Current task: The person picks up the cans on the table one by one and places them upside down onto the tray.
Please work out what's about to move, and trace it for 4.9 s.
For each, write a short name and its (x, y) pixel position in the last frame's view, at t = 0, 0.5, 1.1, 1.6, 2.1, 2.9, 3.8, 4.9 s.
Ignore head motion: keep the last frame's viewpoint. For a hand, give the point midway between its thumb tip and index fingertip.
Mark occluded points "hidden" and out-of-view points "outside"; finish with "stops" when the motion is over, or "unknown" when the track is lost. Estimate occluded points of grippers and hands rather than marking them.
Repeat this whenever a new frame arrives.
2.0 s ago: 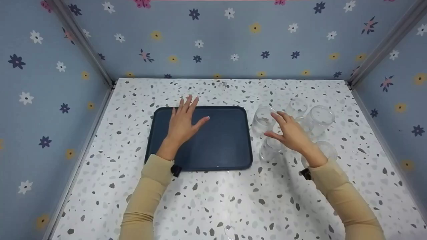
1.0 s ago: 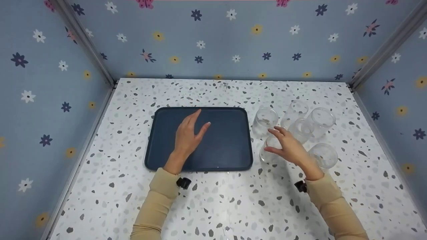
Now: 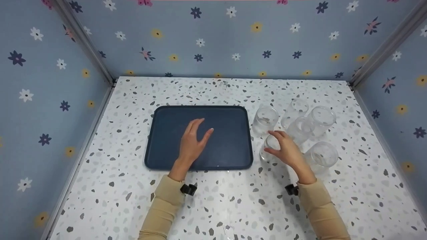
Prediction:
small clear plastic can: (270, 148) (271, 147) (260, 142) (249, 142) (240, 140) (236, 137) (228, 135) (205, 129)
left hand: (204, 122) (204, 122) (209, 124) (214, 127) (219, 131) (221, 130) (215, 126) (198, 117)
right hand: (262, 137) (265, 134) (260, 131) (252, 131) (247, 130) (244, 128) (242, 122) (252, 108)

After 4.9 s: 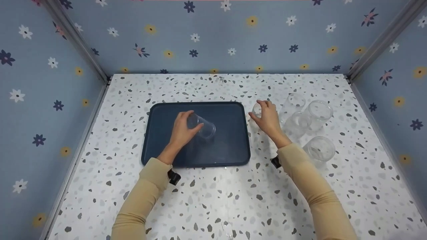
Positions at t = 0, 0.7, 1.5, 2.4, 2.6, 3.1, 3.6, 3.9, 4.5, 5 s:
small clear plastic can: (202, 126) (189, 122) (173, 114) (161, 109) stops
left hand: (194, 114) (185, 109) (169, 102) (160, 97) (160, 96) (159, 96) (159, 95) (160, 92) (166, 86) (177, 85)

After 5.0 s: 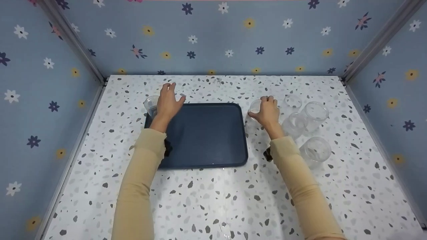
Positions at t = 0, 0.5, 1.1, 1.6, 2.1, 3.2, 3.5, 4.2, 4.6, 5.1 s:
wide clear plastic can: (259, 111) (251, 107) (238, 108) (228, 110) (224, 114) (221, 115) (218, 113) (204, 111) (199, 111) (195, 111)
left hand: (175, 86) (185, 89) (192, 93) (199, 97) (203, 102) (206, 104) (202, 102) (191, 98) stops
right hand: (250, 103) (246, 100) (239, 101) (234, 103) (232, 107) (230, 107) (231, 106) (243, 105) (254, 104) (267, 105)

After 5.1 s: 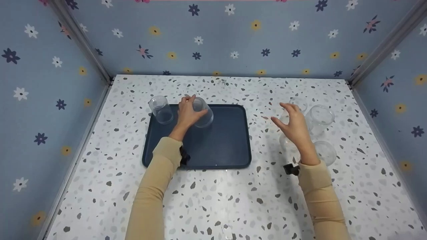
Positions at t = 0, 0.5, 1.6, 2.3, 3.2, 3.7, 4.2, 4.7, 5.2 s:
tall clear bottle-shaped can: (295, 134) (295, 134) (295, 133) (294, 133) (292, 132) (286, 129) (280, 121) (272, 116) (265, 114)
left hand: (197, 99) (196, 101) (198, 103) (198, 104) (198, 103) (199, 102) (197, 94) (199, 90) (206, 91)
right hand: (272, 108) (284, 111) (292, 118) (292, 118) (292, 117) (286, 114) (283, 110) (281, 108) (276, 108)

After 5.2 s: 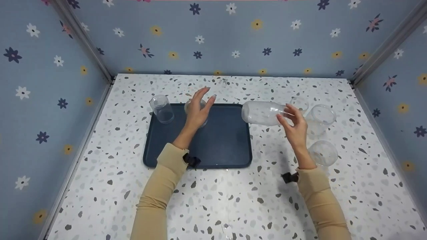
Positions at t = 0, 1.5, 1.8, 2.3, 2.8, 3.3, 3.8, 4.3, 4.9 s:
tall clear bottle-shaped can: (266, 113) (245, 113) (244, 112) (239, 110) (235, 110) (235, 109) (235, 108) (233, 109) (231, 109)
left hand: (207, 90) (223, 103) (223, 103) (222, 103) (223, 101) (227, 99) stops
right hand: (277, 108) (259, 107) (258, 106) (262, 98) (268, 93) (277, 88) (285, 93) (288, 96) (288, 97)

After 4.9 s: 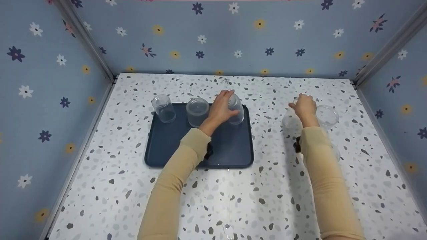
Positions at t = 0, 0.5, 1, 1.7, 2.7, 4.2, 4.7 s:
slim tall clear plastic can: (295, 113) (295, 113) (295, 114) (295, 113) (295, 114) (277, 113) (267, 119)
left hand: (232, 98) (233, 98) (236, 97) (238, 95) (240, 96) (241, 99) (238, 104)
right hand: (291, 97) (290, 98) (290, 99) (289, 99) (290, 97) (279, 97) (276, 104)

